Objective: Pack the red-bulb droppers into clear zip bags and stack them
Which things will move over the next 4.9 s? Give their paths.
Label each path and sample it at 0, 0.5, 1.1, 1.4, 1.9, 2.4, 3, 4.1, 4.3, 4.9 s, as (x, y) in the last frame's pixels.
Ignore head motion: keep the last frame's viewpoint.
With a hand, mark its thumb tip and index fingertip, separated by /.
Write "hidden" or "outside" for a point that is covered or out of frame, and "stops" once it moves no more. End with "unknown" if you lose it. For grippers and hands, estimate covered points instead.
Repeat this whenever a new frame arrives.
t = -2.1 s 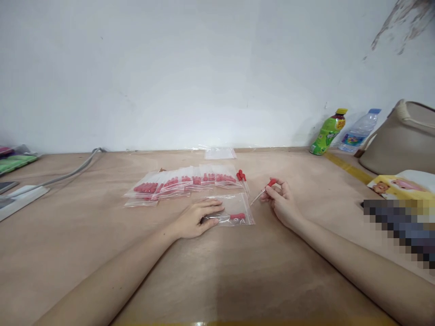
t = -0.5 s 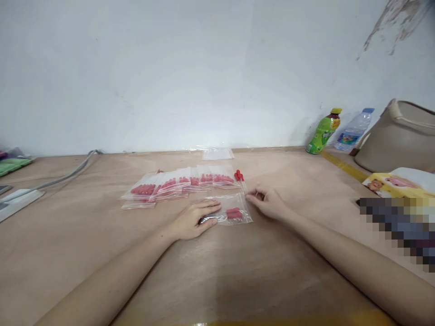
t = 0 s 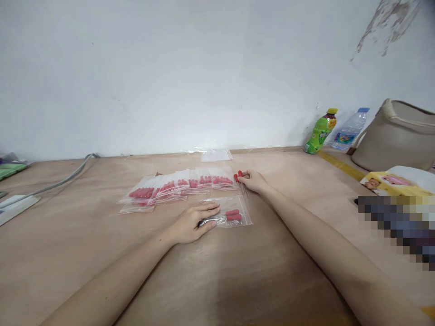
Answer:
red-bulb dropper: (242, 179) (258, 190) (239, 207) (228, 209) (225, 211) (225, 211) (225, 211) hidden hidden hidden
red-bulb dropper: hidden (243, 184) (243, 184) (243, 184) (243, 184) (249, 182) (257, 193) (230, 207) (227, 206) hidden
right hand: (237, 179)/(240, 178) (259, 184)/(265, 176) (244, 208)/(243, 206) (238, 205)/(236, 211) (249, 187)/(250, 185) (246, 180)/(247, 172) (258, 189)/(262, 186) (236, 202)/(237, 210) (233, 205)/(237, 212) (235, 180)/(242, 174)

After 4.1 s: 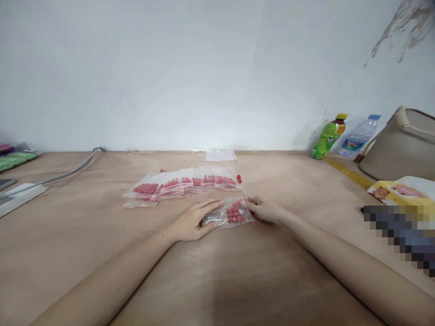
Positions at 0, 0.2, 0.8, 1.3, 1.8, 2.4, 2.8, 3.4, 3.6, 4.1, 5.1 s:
red-bulb dropper: (241, 185) (241, 185) (241, 183) (256, 184) (260, 189) (260, 191) (245, 199) (237, 200) (235, 196) (234, 198) (236, 203)
right hand: (238, 203)/(239, 211) (236, 205)/(239, 213) (238, 181)/(246, 175) (252, 183)/(251, 180) (263, 184)/(269, 178) (260, 188)/(270, 187) (249, 201)/(255, 197) (240, 203)/(237, 199) (238, 197)/(238, 192) (236, 202)/(232, 201) (242, 206)/(236, 203)

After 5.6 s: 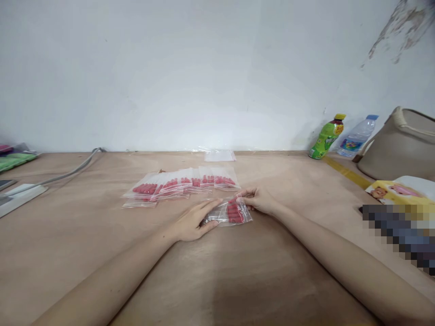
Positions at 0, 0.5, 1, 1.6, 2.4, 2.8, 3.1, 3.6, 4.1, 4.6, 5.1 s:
clear zip bag of droppers: (228, 211) (229, 213) (230, 215) (251, 213) (232, 184) (232, 183) (230, 182) stops
pile of filled zip bags: (179, 184) (179, 184) (179, 184) (180, 185) (164, 187) stops
left hand: (217, 222)/(224, 200) (216, 224)/(226, 205) (218, 225)/(227, 207) (222, 191)/(224, 178) (209, 200)/(210, 184) (226, 197)/(232, 192) (221, 194)/(227, 189) (221, 191)/(222, 194) (238, 190)/(238, 192) stops
right hand: (237, 201)/(236, 201) (241, 201)/(242, 206) (248, 209)/(233, 203) (272, 223)/(258, 212) (235, 195)/(233, 186) (249, 192)/(243, 189) (249, 191)/(242, 187) (248, 188)/(242, 191) (241, 190)/(240, 192) stops

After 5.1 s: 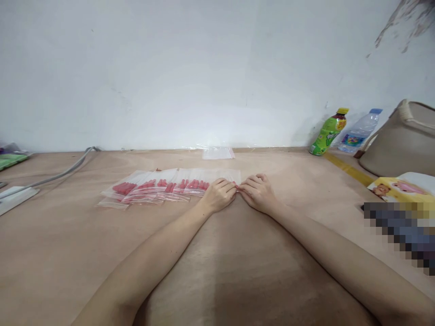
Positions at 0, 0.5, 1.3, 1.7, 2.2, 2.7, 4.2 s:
clear zip bag of droppers: (228, 179) (228, 180) (237, 182) (242, 182) (271, 177) (277, 179) (277, 179)
clear zip bag of droppers: (197, 182) (197, 182) (197, 182) (197, 183) (219, 183) (226, 181) (225, 182)
left hand: (237, 189)/(237, 192) (236, 190)/(234, 193) (212, 190)/(213, 192) (207, 197)/(207, 182) (224, 200)/(227, 186) (221, 196)/(226, 192) (231, 192)/(231, 194)
right hand: (241, 189)/(240, 189) (243, 189)/(243, 192) (260, 185)/(257, 187) (246, 200)/(242, 181) (261, 188)/(259, 182) (244, 191)/(238, 187) (239, 191)/(237, 194)

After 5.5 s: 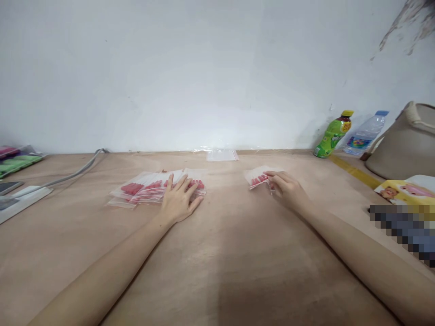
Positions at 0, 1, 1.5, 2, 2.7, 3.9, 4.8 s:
clear zip bag of droppers: (259, 177) (270, 180) (270, 180) (270, 180) (270, 180) (270, 180) hidden
clear zip bag of droppers: (194, 182) (222, 184) (223, 183) (222, 184) (222, 184) (225, 185) (268, 181)
clear zip bag of droppers: hidden (184, 186) (184, 186) (184, 186) (184, 186) (184, 186) (224, 184)
left hand: (202, 197)/(201, 186) (223, 197)/(232, 189) (223, 199)/(227, 187) (228, 195)/(231, 194) (231, 193)/(230, 195) (218, 197)/(214, 192) (227, 201)/(228, 188)
right hand: (273, 183)/(266, 184) (237, 198)/(231, 192) (239, 191)/(237, 193) (237, 191)/(238, 194) (237, 191)/(237, 194) (240, 190)/(235, 192) (266, 197)/(265, 191)

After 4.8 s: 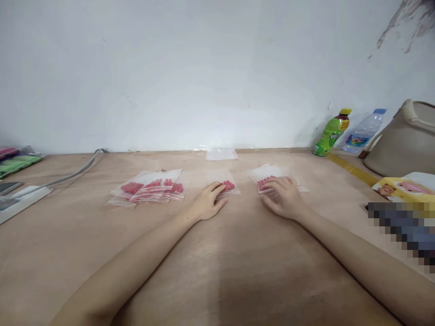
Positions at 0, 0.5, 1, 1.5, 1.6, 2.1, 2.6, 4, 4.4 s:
clear zip bag of droppers: (223, 183) (221, 185) (221, 184) (220, 183) (220, 183) (221, 184) (222, 184) (265, 180) (266, 181)
clear zip bag of droppers: hidden hidden hidden (170, 181) (170, 181) (170, 181) (170, 181) (215, 184) (220, 184)
left hand: (226, 200)/(227, 186) (214, 195)/(217, 189) (223, 200)/(224, 191) (230, 193)/(232, 195) (231, 192)/(233, 195) (222, 193)/(223, 198) (207, 192)/(210, 197) (218, 194)/(224, 187) (218, 201)/(215, 185)
right hand: (265, 195)/(264, 189) (234, 197)/(231, 196) (236, 191)/(236, 193) (234, 191)/(235, 194) (234, 192)/(235, 193) (238, 192)/(236, 194) (239, 192)/(237, 191) (253, 197)/(251, 192) (235, 198)/(230, 193)

